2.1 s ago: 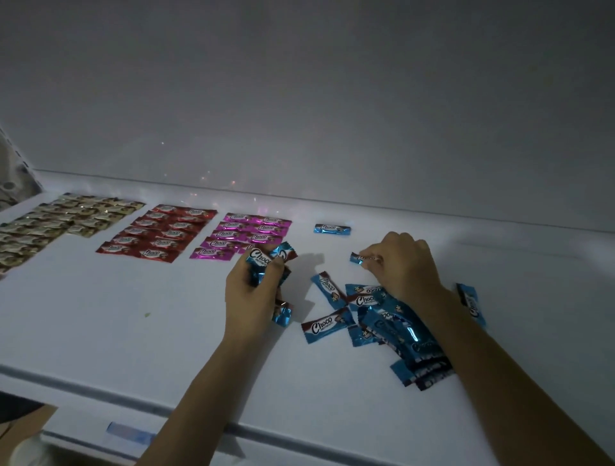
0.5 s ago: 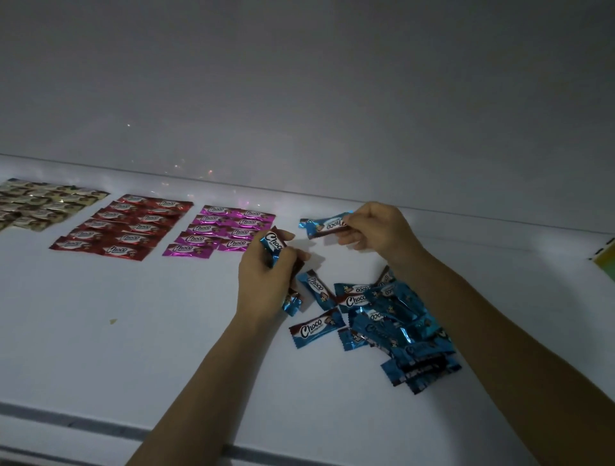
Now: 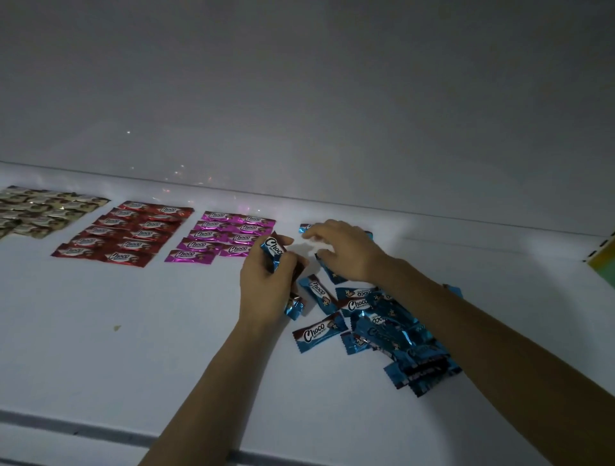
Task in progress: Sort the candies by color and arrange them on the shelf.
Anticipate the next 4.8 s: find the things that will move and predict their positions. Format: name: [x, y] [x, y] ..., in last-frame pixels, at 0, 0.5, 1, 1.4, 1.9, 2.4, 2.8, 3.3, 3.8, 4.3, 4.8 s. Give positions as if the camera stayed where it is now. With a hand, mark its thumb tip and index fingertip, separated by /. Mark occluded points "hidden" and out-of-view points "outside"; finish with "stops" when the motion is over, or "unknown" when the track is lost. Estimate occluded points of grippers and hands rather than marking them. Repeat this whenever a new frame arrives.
blue Choco candy: [331, 268] [312, 246] [311, 239] stops
blue Choco candy: hidden hidden hidden hidden [368, 260] [359, 266] [349, 244] stops
blue Choco candy: hidden hidden hidden hidden hidden hidden hidden hidden [280, 300] [296, 250] [314, 245]
handful of blue Choco candies: [280, 264] [279, 262] [285, 262] [288, 260] [290, 276] [289, 275] [289, 276] [290, 275] [273, 277] [268, 263] [274, 258]
left hand: [292, 255]/[295, 247] [294, 243]/[288, 229] [294, 245]/[281, 215] [301, 246]/[285, 213] [302, 247]/[295, 226] [302, 247]/[298, 231] [302, 245]/[301, 235] [294, 242]/[306, 245] [257, 231]/[285, 246] [286, 234]/[297, 251] [294, 241]/[301, 252]
right hand: [319, 252]/[306, 240] [313, 240]/[307, 233] [322, 233]/[313, 226] [310, 215]/[306, 228] [379, 246]/[369, 237] [346, 251]/[357, 251] [356, 239]/[352, 234] [335, 261]/[330, 251] [270, 314]/[284, 292] [316, 244]/[308, 242] [313, 255]/[314, 235]

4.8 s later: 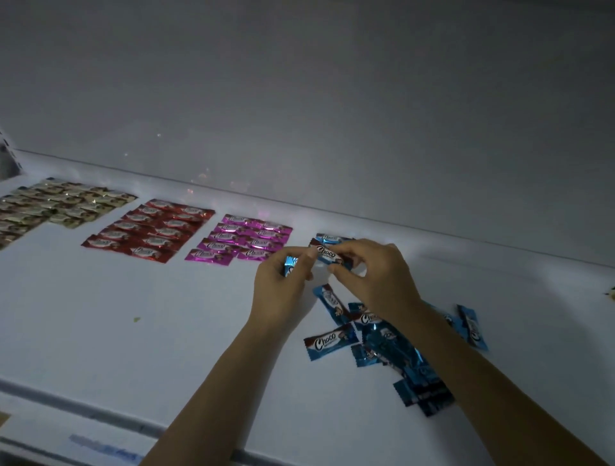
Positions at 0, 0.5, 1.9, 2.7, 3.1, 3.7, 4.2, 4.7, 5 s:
blue Choco candy: hidden hidden [312, 264] [333, 248] [365, 267] [363, 267] hidden hidden hidden
blue Choco candy: hidden hidden hidden hidden hidden hidden [295, 286] [316, 266] [323, 272]
left hand: [312, 249]/[318, 261] [298, 241]/[306, 253] [300, 267]/[316, 276] [312, 273]/[330, 254] [302, 268]/[313, 263] [301, 264]/[316, 263] [298, 277]/[300, 253] [305, 274]/[305, 283] [301, 274]/[307, 273]
right hand: [329, 264]/[331, 245] [329, 257]/[326, 247] [330, 262]/[326, 261] [322, 248]/[323, 253] [365, 272]/[366, 262] [366, 267]/[364, 258] [325, 260]/[324, 263] [322, 262]/[320, 266] [327, 264]/[330, 256]

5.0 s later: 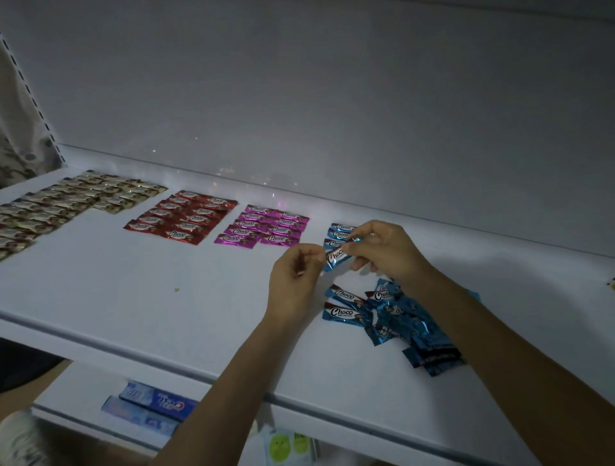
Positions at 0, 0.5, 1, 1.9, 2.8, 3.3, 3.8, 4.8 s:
handful of blue Choco candies: hidden hidden hidden [406, 316] [389, 311] [370, 277] [308, 277] [305, 270]
pile of blue Choco candies: [415, 325] [415, 325] [415, 325] [464, 349] [491, 341] [480, 336] stops
blue Choco candy: hidden hidden hidden [474, 375] [458, 412] stops
left hand: [320, 254]/[325, 253] [316, 253]/[319, 246] [327, 251]/[330, 250] [418, 331]/[410, 295] [373, 297]/[389, 291] [352, 269]/[367, 262] [299, 251]/[322, 253] [310, 251]/[319, 259]
right hand: [343, 246]/[346, 239] [341, 272]/[332, 266] [352, 259]/[342, 244] [426, 288]/[410, 292] [412, 316]/[407, 311] [365, 291]/[375, 251] [318, 270]/[307, 256] [329, 309]/[338, 290]

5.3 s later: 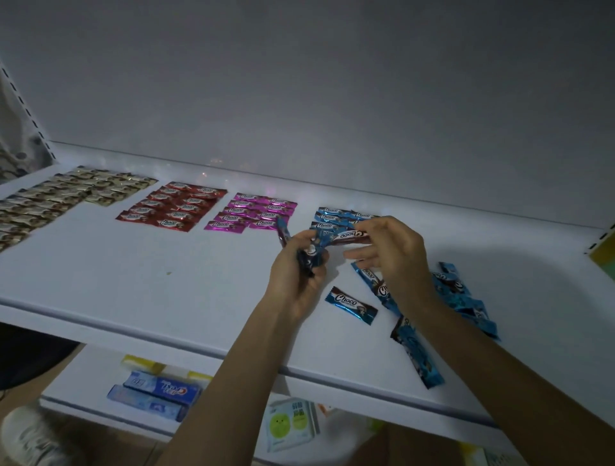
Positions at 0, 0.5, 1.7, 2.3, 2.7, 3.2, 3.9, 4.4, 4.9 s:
blue Choco candy: [346, 236] [340, 233] [362, 242] hidden hidden hidden [362, 240] stops
blue Choco candy: hidden hidden hidden [335, 255] [345, 238] [322, 266] [312, 245] [317, 244] [322, 243]
blue Choco candy: [283, 232] [299, 236] [288, 238] [303, 238] [284, 235] [276, 237] [289, 239] [310, 254] [315, 226]
handful of blue Choco candies: [310, 256] [327, 259] [320, 256] [325, 267] [308, 264] [289, 271] [296, 277] [307, 285] [285, 271]
left hand: [316, 243]/[320, 236] [330, 241]/[335, 241] [321, 237]/[326, 231] [331, 246]/[335, 230] [310, 239]/[316, 226] [276, 232]/[293, 231] [284, 239]/[298, 235] [308, 255]/[310, 235] [295, 233]/[306, 243]
right hand: [364, 227]/[354, 228] [347, 230]/[355, 218] [373, 245]/[363, 237] [342, 237]/[337, 242] [364, 224]/[361, 223] [334, 247]/[344, 245] [325, 253]/[308, 233] [309, 244]/[315, 258] [333, 229]/[324, 222]

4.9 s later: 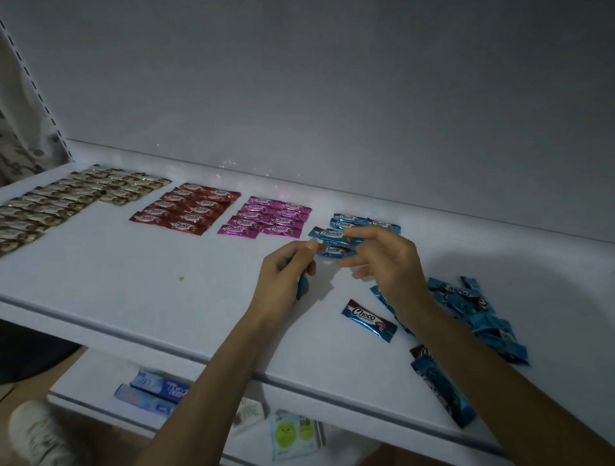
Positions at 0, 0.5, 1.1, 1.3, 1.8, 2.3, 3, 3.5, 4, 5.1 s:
blue Choco candy: [334, 236] [329, 257] [382, 262] [379, 268] [377, 263] [370, 261] [379, 263] hidden hidden hidden
blue Choco candy: hidden hidden hidden hidden hidden hidden hidden [327, 263] [338, 245] [343, 274]
handful of blue Choco candies: [302, 282] [298, 276] [308, 281] [307, 279] [335, 295] [333, 297] [332, 274] [316, 269] [294, 279] [291, 266]
left hand: [313, 243]/[324, 253] [316, 250]/[325, 257] [333, 257]/[337, 256] [325, 253]/[332, 251] [346, 263]/[340, 255] [347, 260]/[350, 241] [345, 246]/[347, 239] [320, 240]/[324, 234] [295, 245]/[309, 243] [304, 245]/[310, 241]
right hand: [354, 241]/[344, 233] [337, 263]/[341, 256] [377, 273]/[383, 255] [380, 266]/[375, 255] [389, 271]/[376, 265] [386, 273]/[375, 270] [386, 259]/[379, 255] [327, 268]/[329, 257] [361, 256]/[359, 251] [354, 261]/[344, 256]

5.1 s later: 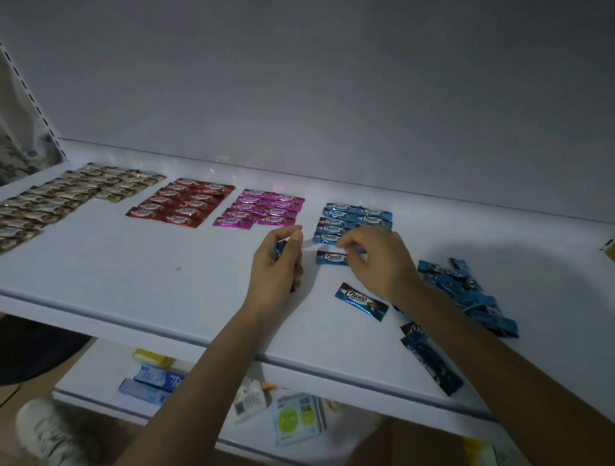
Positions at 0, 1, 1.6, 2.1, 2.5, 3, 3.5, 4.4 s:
blue Choco candy: [334, 258] [329, 248] [329, 248] [329, 248] [329, 248] [341, 249] [325, 248] [329, 250]
blue Choco candy: hidden hidden [335, 246] [358, 252] [360, 253] [377, 238] [356, 257] [363, 257]
handful of blue Choco candies: [284, 252] [296, 261] [325, 259] [310, 255] [326, 268] hidden hidden hidden
left hand: [296, 231]/[302, 228] [292, 241]/[306, 226] [330, 235]/[343, 218] [330, 242]/[339, 238] [354, 266]/[350, 275] [333, 262]/[343, 247] [335, 267]/[334, 263] [339, 253]/[342, 228]
right hand: [346, 246]/[336, 242] [348, 279]/[356, 278] [344, 258]/[350, 256] [355, 255]/[352, 247] [362, 238]/[353, 240] [376, 241]/[370, 228] [359, 258]/[350, 227] [374, 268]/[375, 266]

